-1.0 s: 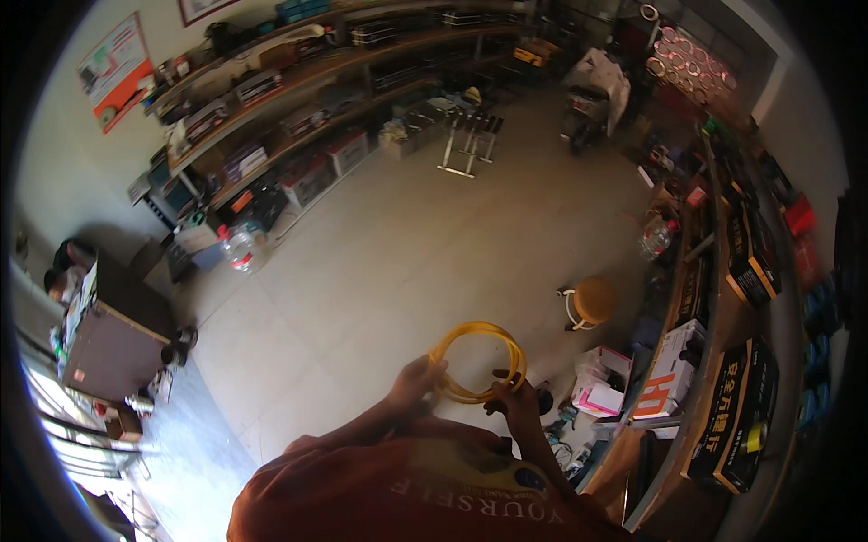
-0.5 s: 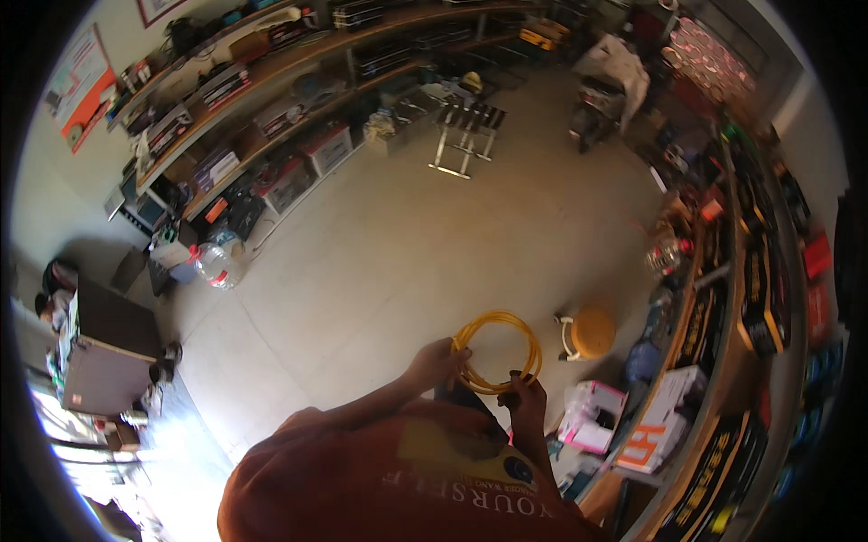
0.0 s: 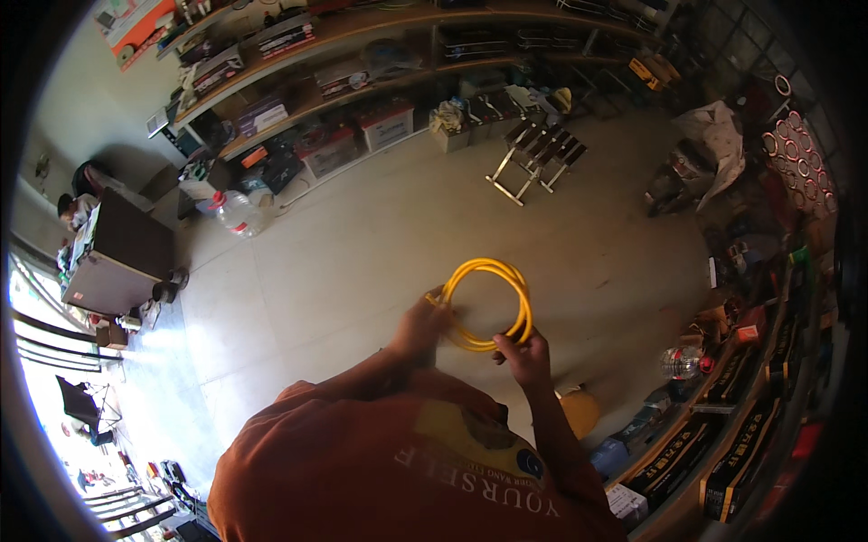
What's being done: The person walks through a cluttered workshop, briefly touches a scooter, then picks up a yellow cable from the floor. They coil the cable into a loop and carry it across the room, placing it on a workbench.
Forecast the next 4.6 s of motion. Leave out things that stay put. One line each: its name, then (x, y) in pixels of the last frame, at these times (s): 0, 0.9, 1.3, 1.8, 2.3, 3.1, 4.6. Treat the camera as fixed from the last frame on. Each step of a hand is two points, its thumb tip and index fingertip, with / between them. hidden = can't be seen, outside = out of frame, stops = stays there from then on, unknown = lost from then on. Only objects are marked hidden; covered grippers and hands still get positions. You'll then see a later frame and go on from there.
coiled yellow cable: (486, 305) (632, 203) (646, 158) (668, 140) (682, 123) (669, 82) (704, 72)
left hand: (446, 306)/(446, 291) (616, 183)/(613, 181) (623, 147)/(622, 152) (656, 137)/(652, 139) (669, 109)/(667, 112) (661, 69)/(660, 71) (687, 55)/(693, 63)
right hand: (501, 338)/(503, 335) (644, 223)/(641, 229) (662, 165)/(663, 169) (679, 137)/(677, 141) (694, 130)/(692, 133) (678, 90)/(679, 94) (703, 71)/(702, 73)

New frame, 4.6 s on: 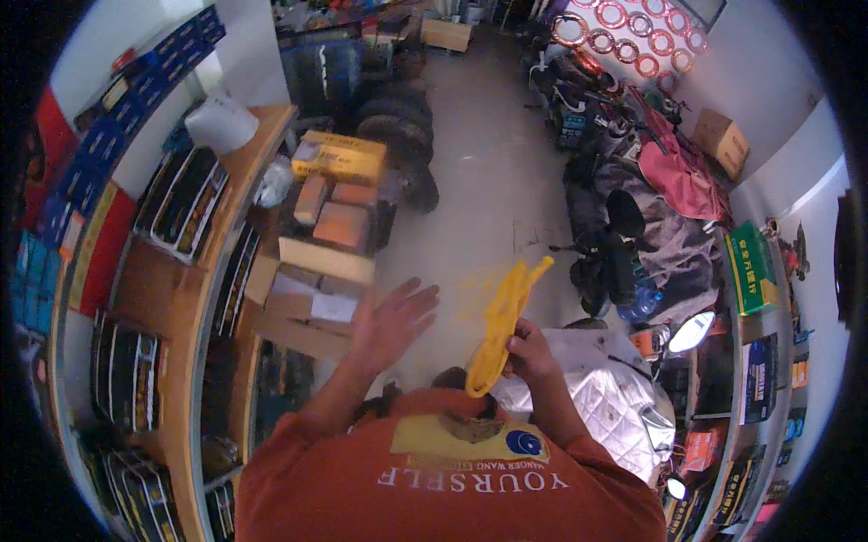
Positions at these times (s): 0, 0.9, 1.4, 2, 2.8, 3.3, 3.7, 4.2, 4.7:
coiled yellow cable: (499, 329) (487, 123) (515, 92) (515, 63) (502, 37) (516, 16) (503, 6) outside outside
crumpled whitish rag: hidden (412, 11) (412, 11) (412, 11) (412, 11) (412, 11) (412, 11) (414, 8) outside
left hand: (369, 287)/(419, 284) (437, 114)/(462, 123) (500, 70)/(509, 79) (502, 48)/(506, 58) (499, 25)/(502, 32) (476, 12)/(476, 17) (415, 17)/(409, 22) (403, 9)/(399, 11) outside
right hand: (499, 340)/(491, 335) (509, 131)/(504, 138) (526, 106)/(524, 111) (522, 61)/(519, 62) (508, 39)/(509, 42) (505, 10)/(497, 12) (489, 2)/(484, 7) outside/(470, 2) outside

